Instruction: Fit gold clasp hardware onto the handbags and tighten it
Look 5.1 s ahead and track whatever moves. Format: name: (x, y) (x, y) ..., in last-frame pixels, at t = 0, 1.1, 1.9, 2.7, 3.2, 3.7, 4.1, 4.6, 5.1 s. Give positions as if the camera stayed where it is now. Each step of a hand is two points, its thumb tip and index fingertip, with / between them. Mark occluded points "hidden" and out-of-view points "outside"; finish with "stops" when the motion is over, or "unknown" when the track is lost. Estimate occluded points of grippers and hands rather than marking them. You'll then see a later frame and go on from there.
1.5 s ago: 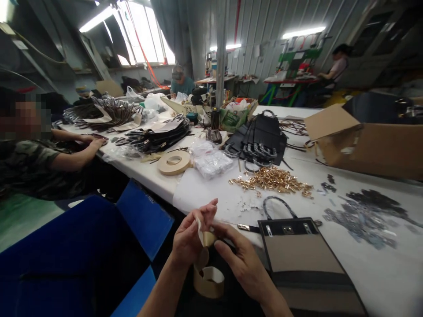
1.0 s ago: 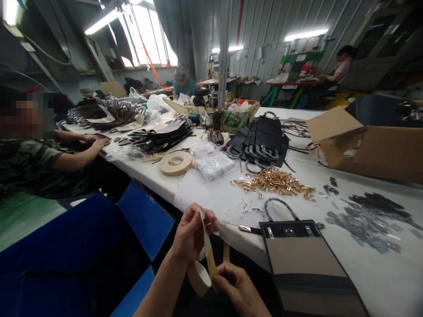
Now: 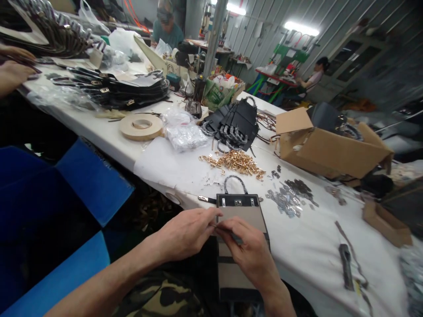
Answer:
curled beige tape strip: hidden (202, 252) (197, 259) (196, 254) (194, 251) (192, 250) (197, 244) (192, 246) (194, 247)
left hand: (216, 228)/(228, 218) (227, 230)/(228, 236) (223, 227)/(222, 233) (220, 236)/(218, 242) (216, 232)/(214, 239) (214, 231)/(212, 237) (213, 222)/(217, 223) (212, 222)/(214, 201) (210, 230)/(220, 206)
right hand: (223, 229)/(216, 231) (231, 234)/(228, 230) (239, 245)/(235, 247) (256, 201)/(255, 203) (254, 201)/(254, 204) (253, 202)/(253, 202) (250, 201)/(250, 194) (254, 194)/(257, 190) (216, 225)/(208, 219)

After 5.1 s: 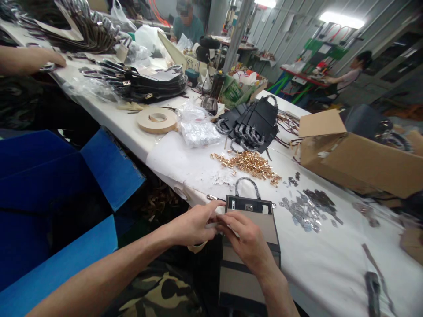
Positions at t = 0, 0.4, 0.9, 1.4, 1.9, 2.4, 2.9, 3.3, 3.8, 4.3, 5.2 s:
curled beige tape strip: (197, 245) (194, 243) (197, 250) (193, 252) (192, 250) (193, 248) (207, 233) (193, 239) (192, 243) (192, 243) (181, 249)
left hand: (216, 230)/(228, 207) (221, 228)/(222, 228) (226, 228)/(224, 235) (222, 238)/(219, 245) (219, 235)/(217, 242) (219, 232)/(217, 239) (223, 224)/(221, 231) (220, 218)/(225, 212) (214, 220)/(221, 200) (216, 220)/(220, 224) (213, 239)/(212, 246)
right hand: (222, 226)/(215, 218) (226, 226)/(221, 226) (232, 235)/(227, 236) (263, 205)/(263, 200) (251, 205)/(249, 208) (250, 205)/(248, 206) (252, 198)/(249, 198) (255, 199)/(251, 195) (224, 222)/(222, 212) (223, 223)/(219, 223) (244, 205)/(244, 205)

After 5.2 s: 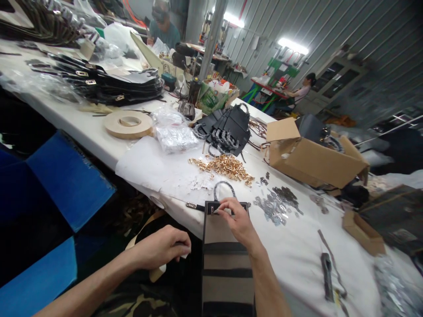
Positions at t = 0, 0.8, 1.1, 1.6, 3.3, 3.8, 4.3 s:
curled beige tape strip: (153, 267) (156, 255) (143, 245) (112, 189) hidden hidden (128, 185)
taupe and black handbag panel: (227, 257) (227, 257) (228, 238) (227, 211) hidden hidden (204, 231)
left hand: (190, 249)/(189, 257) (184, 233)/(183, 241) (175, 216)/(174, 221) (131, 164)/(131, 165) unknown
right hand: (220, 210)/(221, 210) (212, 205)/(214, 200) (211, 204)/(212, 200) (213, 206)/(213, 199) (211, 201)/(222, 190) unknown

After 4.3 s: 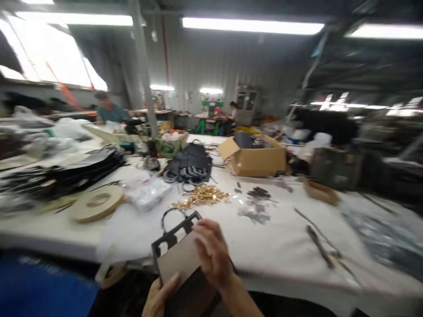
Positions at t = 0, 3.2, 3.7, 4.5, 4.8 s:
black handbag panel with handles: hidden (196, 159) (197, 160) (217, 182) (225, 185)
left hand: (173, 272)/(171, 269) (196, 176)/(203, 171) (198, 166)/(199, 168) (208, 205)/(211, 199) (195, 199)/(207, 203)

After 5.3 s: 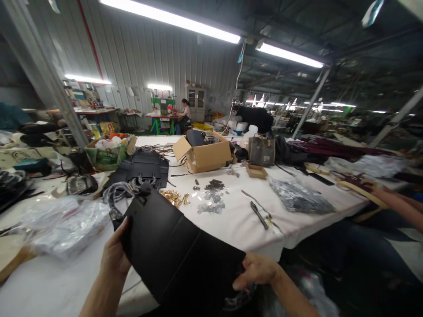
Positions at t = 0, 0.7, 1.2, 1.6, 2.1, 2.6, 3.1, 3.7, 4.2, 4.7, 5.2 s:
black handbag panel with handles: (180, 255) (219, 246) (225, 239) (215, 247) (215, 249) (135, 289) stops
left hand: (130, 219)/(136, 212) (188, 268)/(180, 265) (197, 266)/(190, 267) (199, 267)/(195, 271) (171, 269)/(172, 272) outside outside outside outside outside outside
right hand: (236, 288)/(237, 284) (262, 221)/(256, 216) (264, 218)/(259, 214) unknown

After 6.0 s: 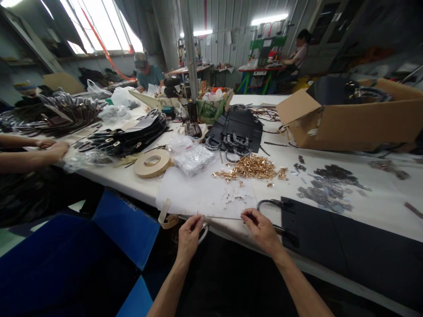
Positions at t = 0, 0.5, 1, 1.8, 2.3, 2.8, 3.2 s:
thin white tape loop: (202, 233) (208, 229) (213, 228) hidden hidden hidden hidden
small gold clasp: hidden hidden hidden (271, 178) (287, 196) (297, 213) (294, 212)
left hand: (204, 219)/(205, 216) (205, 213)/(198, 203) (219, 210)/(210, 201) (276, 182)/(272, 184) (288, 196)/(288, 194) (292, 215)/(295, 215) (292, 216)/(292, 213)
right hand: (243, 215)/(243, 216) (247, 214)/(246, 215) (312, 214)/(306, 216) (312, 218)/(306, 219) (316, 218)/(308, 218) (307, 212)/(302, 210) (305, 211)/(301, 207)

